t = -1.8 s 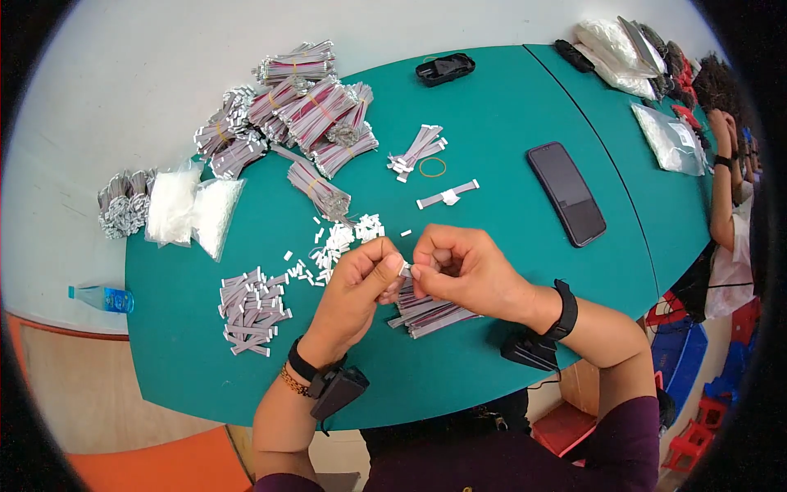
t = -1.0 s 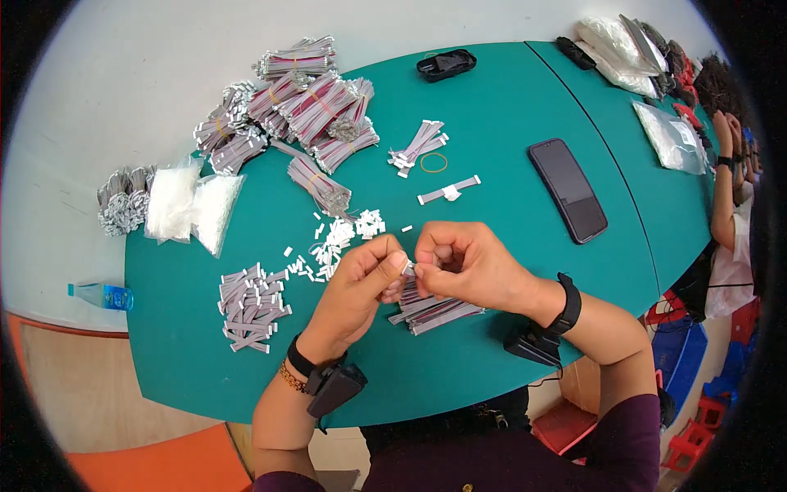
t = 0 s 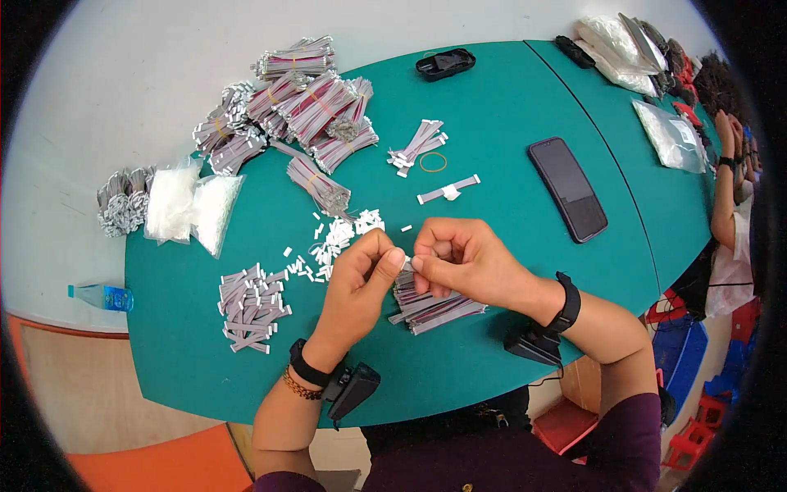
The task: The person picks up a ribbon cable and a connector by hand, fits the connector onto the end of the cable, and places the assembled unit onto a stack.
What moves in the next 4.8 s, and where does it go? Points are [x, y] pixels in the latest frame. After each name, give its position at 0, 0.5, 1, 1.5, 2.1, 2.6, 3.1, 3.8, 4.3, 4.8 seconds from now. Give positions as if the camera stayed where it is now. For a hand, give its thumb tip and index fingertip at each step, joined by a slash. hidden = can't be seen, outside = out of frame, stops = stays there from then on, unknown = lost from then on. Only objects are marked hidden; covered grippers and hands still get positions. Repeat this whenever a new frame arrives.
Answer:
grey ribbon cable: [413, 263] [414, 263] [414, 268] [413, 266] [411, 263] [411, 259] [400, 252] [254, 280] hidden hidden
left hand: [400, 251]/[390, 271] [401, 252]/[394, 271] [406, 258]/[397, 275] [406, 255]/[399, 274] [400, 253]/[392, 270] [400, 250]/[393, 267] [385, 238]/[379, 248] [226, 289]/[227, 296] [284, 274]/[283, 268] [335, 266]/[329, 259]
right hand: [414, 267]/[425, 269] [416, 265]/[425, 269] [419, 273]/[423, 272] [417, 270]/[423, 271] [415, 264]/[421, 272] [414, 259]/[419, 268] [414, 260]/[422, 270] [430, 275]/[430, 266] [432, 274]/[432, 266] [426, 266]/[431, 258]

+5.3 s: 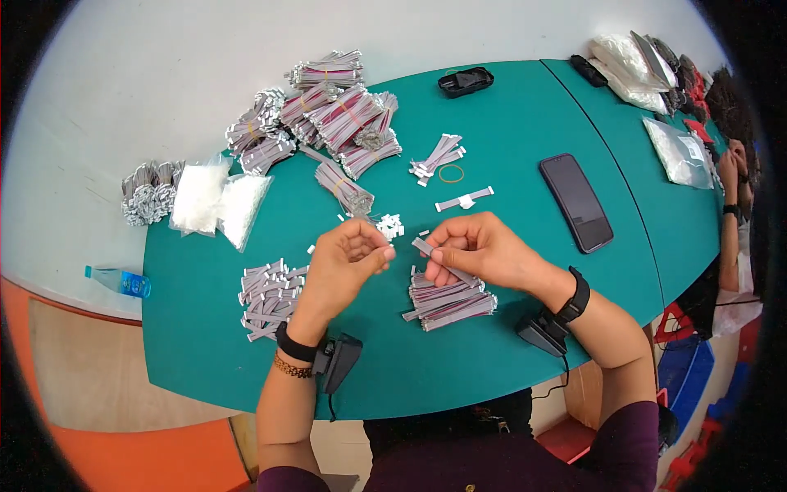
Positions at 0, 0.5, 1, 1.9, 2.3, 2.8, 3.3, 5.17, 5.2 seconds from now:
grey ribbon cable: [440, 258] [446, 265] [436, 271] [423, 258] [424, 259] [427, 254] [428, 255] [438, 261] [438, 261]
small white connector: [391, 246] hidden hidden hidden hidden hidden hidden [411, 260] [411, 260]
left hand: [388, 249]/[385, 245] [418, 254]/[418, 248] [413, 259]/[413, 254] [416, 260]/[414, 254] [415, 259]/[414, 255] [415, 261]/[414, 256] [412, 261]/[413, 256] [402, 257]/[413, 249] [403, 258]/[413, 250]

